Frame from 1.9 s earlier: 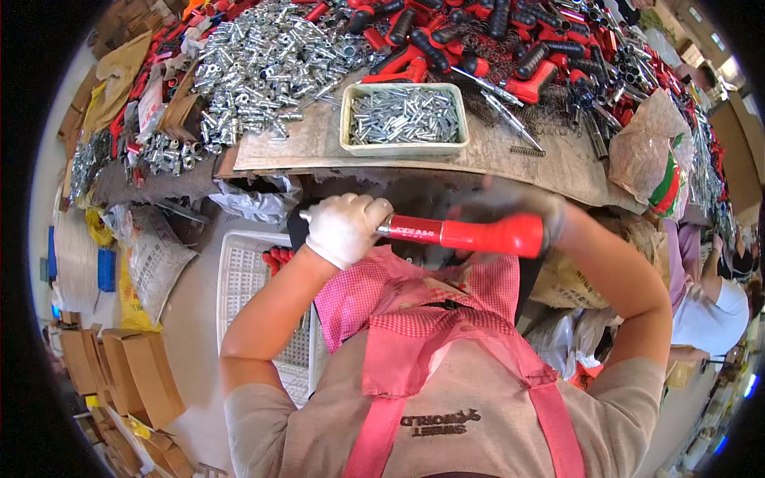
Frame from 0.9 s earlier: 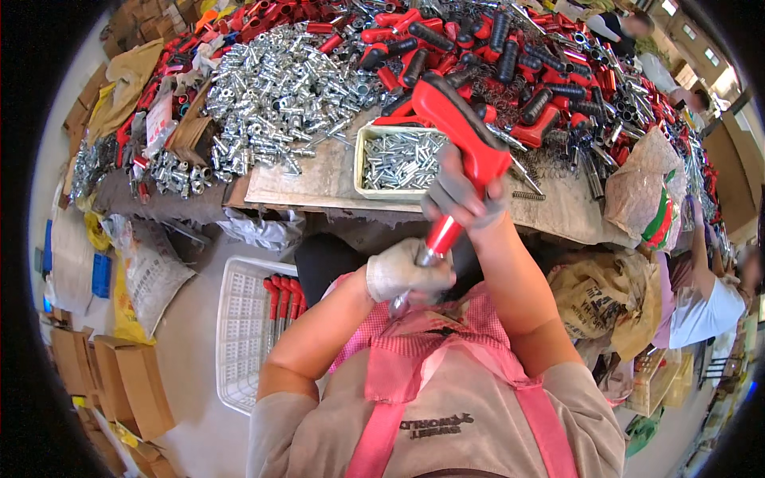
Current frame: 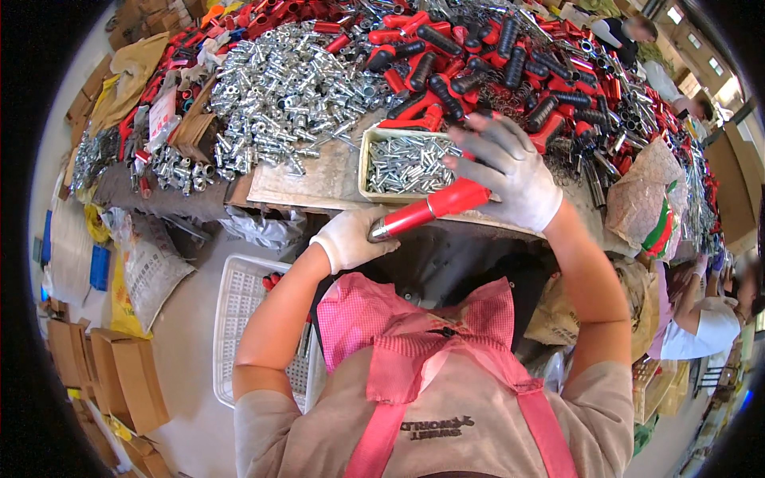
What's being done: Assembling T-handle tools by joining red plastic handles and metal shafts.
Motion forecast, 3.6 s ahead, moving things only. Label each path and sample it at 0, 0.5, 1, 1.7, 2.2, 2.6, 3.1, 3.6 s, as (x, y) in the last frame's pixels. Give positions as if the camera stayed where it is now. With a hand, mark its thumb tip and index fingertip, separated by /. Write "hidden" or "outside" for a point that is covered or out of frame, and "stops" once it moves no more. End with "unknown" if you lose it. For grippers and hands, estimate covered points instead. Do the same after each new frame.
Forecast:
red T-handle with red collar: (469, 192) (475, 256) (489, 180) (444, 113) (463, 109) (459, 104) (446, 94) (446, 108)
slim steel shaft: (347, 239) (317, 207) (305, 227) (350, 255) (393, 280) (385, 276) (397, 227) (418, 184)
chrome tube: (379, 231) (392, 232) (385, 223) (399, 200) (418, 229) (415, 219) (372, 163) (371, 142)
left hand: (396, 245)/(389, 220) (387, 222)/(396, 215) (377, 218)/(380, 208) (414, 199)/(390, 182) (415, 189)/(441, 218) (412, 195)/(436, 215) (368, 147)/(382, 148) (362, 130)/(368, 129)
right hand: (477, 199)/(454, 159) (451, 267)/(462, 239) (449, 236)/(458, 211) (418, 132)/(438, 121) (466, 111)/(433, 120) (455, 110)/(449, 128) (450, 116)/(461, 111) (433, 177)/(427, 171)

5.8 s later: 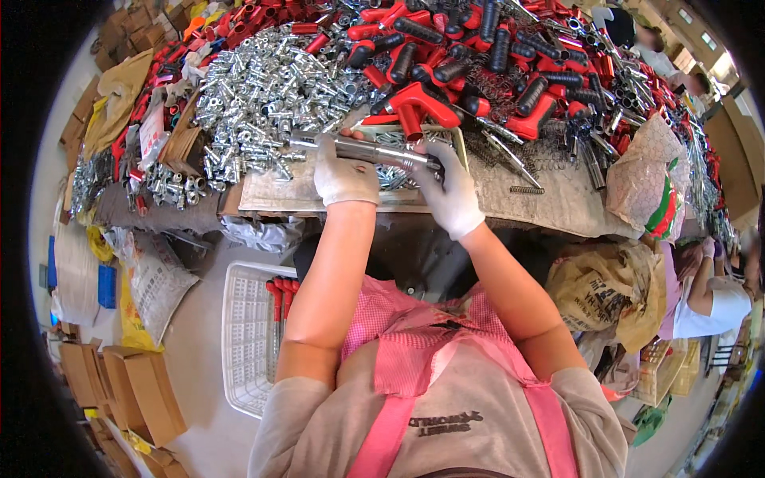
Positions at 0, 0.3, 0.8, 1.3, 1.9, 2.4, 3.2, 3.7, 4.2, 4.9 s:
slim steel shaft: (414, 160) (421, 155) hidden hidden hidden (378, 172) (408, 196) (407, 213) (318, 204) (319, 196)
chrome tube: (356, 149) (352, 144) (412, 105) (421, 131) (410, 138) (425, 133) (506, 171) (508, 193) stops
left hand: (317, 133)/(337, 132) (311, 128)/(327, 127) (412, 118)/(400, 100) (407, 152)/(400, 132) (377, 126)/(394, 139) (379, 144)/(392, 152) (394, 188)/(405, 193) (399, 207)/(415, 195) (308, 219)/(318, 218) (310, 214)/(314, 201)
right hand: (413, 177)/(422, 148) (427, 164)/(428, 148) (443, 127)/(458, 101) (466, 108)/(463, 106) (448, 107)/(439, 119) (455, 95)/(449, 109) (523, 177)/(536, 163) (429, 173)/(426, 167) (366, 84)/(365, 77) outside/(412, 0)

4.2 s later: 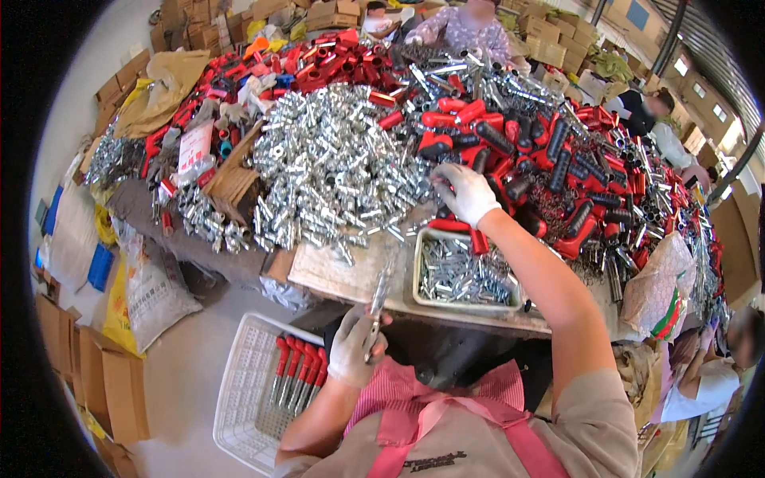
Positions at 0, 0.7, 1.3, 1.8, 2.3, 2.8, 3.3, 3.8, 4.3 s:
slim steel shaft: (378, 301) (375, 290) (376, 305) (388, 308) (453, 338) (470, 369) (438, 392) (456, 387) (443, 403)
chrome tube: hidden hidden hidden (507, 151) (546, 283) (537, 349) (486, 374) (488, 375) (478, 384)
left hand: (366, 314)/(374, 314) (365, 307)/(368, 293) (364, 318)/(373, 305) (375, 314)/(386, 300) (439, 337)/(455, 328) (461, 374)/(469, 360) (455, 381)/(463, 375) (469, 384)/(468, 369) (453, 378)/(467, 384)
right hand: (437, 186)/(437, 178) (471, 94)/(478, 94) (469, 90)/(468, 90) (503, 117)/(486, 107) (553, 254)/(526, 255) (539, 366)/(518, 339) (520, 366)/(506, 357) (492, 350)/(477, 360) (482, 356)/(472, 367)

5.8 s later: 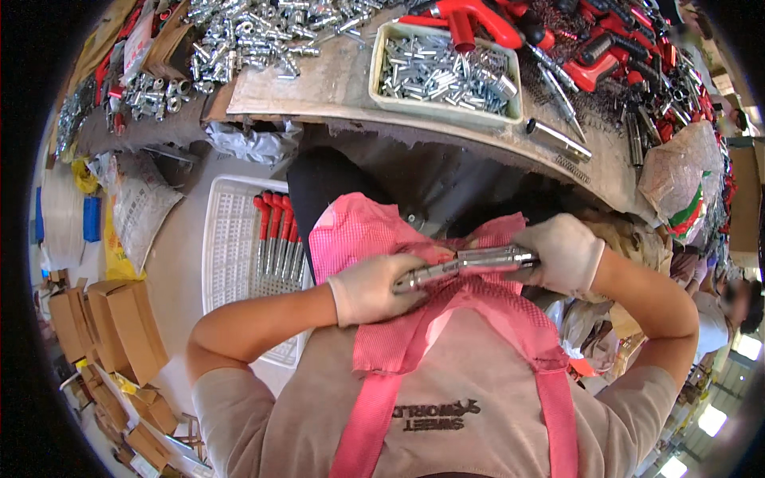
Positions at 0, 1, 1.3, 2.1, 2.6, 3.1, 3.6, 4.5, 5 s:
slim steel shaft: (430, 274) (428, 242) (437, 237) (416, 250) (423, 234) (431, 209) (465, 201) stops
chrome tube: (496, 259) (506, 221) (506, 215) (476, 220) (476, 213) (501, 239) (488, 242) (608, 237) hidden
left hand: (422, 306)/(426, 279) (423, 264)/(443, 225) (420, 247)/(434, 220) (428, 210)/(448, 230) (431, 229)/(441, 228) (416, 210)/(428, 220) (444, 208)/(454, 203) (458, 191)/(469, 184) (455, 193)/(467, 191)
right hand: (513, 283)/(515, 255) (524, 246)/(518, 215) (525, 227)/(514, 204) (505, 180)/(493, 199) (509, 173)/(499, 191) (517, 187)/(502, 168) (508, 183)/(495, 180) (621, 138)/(629, 129) (626, 141)/(631, 130)

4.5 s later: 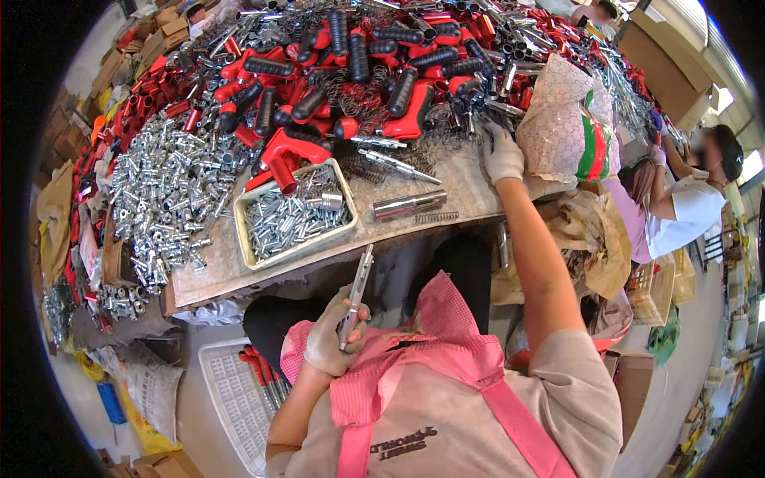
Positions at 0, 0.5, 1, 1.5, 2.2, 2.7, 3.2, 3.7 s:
slim steel shaft: (356, 295) (358, 298) (355, 294) (367, 283) (359, 294) (349, 340) (354, 356) (296, 347)
chrome tube: (409, 204) (409, 204) (409, 204) (409, 204) (407, 177) (378, 304) (371, 325) (285, 300)
left hand: (343, 297)/(355, 284) (343, 299)/(358, 289) (344, 299)/(358, 285) (349, 285)/(364, 274) (343, 306)/(354, 297) (352, 326)/(366, 309) (354, 328)/(375, 319) (278, 323)/(293, 316)
right hand: (486, 140)/(490, 126) (492, 139)/(492, 125) (476, 104)/(486, 97) (458, 162)/(452, 155) (419, 188)/(406, 166) (398, 276)/(383, 260) (364, 290)/(362, 304) (303, 230)/(298, 224)

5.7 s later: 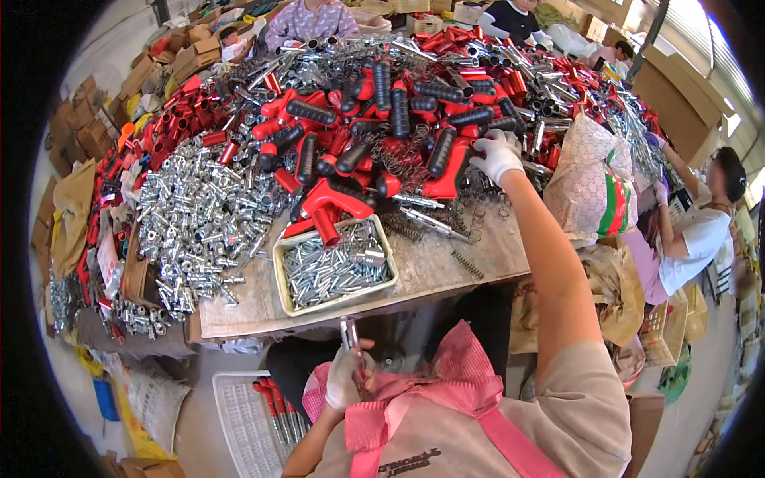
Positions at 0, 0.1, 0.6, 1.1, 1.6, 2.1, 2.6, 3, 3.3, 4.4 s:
slim steel shaft: (357, 364) (365, 363) (379, 374) hidden hidden hidden hidden hidden hidden (261, 340)
chrome tube: (350, 336) (358, 332) (393, 325) (411, 359) (391, 359) (394, 352) hidden hidden hidden (309, 353)
red sleeve with white lettering: hidden (484, 146) (457, 261) (446, 336) (409, 341) (413, 336) (394, 341) (379, 346) (394, 364) (357, 359)
coil spring: (467, 264) (467, 264) (467, 264) (467, 264) (468, 269) (438, 291) (408, 310) (400, 318) (423, 345) hidden
red T-handle with black grip: (446, 180) (446, 180) (446, 180) (446, 180) (446, 180) (446, 180) (442, 186) (481, 220) (464, 322) (408, 363)
left hand: (353, 349)/(365, 343) (360, 348)/(368, 336) (393, 342)/(398, 335) (416, 379)/(401, 355) (420, 364)/(407, 336) (424, 362)/(412, 339) (409, 356)/(395, 336) (393, 358)/(378, 340) (402, 377)/(393, 358) (295, 347)/(263, 348)
right hand: (477, 159)/(479, 148) (488, 146)/(491, 135) (472, 257)/(459, 230) (440, 350)/(432, 329) (455, 286)/(455, 262) (462, 318)/(450, 311) (456, 185)/(442, 174) (479, 242)/(475, 213) (470, 344)/(462, 319) (403, 362)/(387, 369)

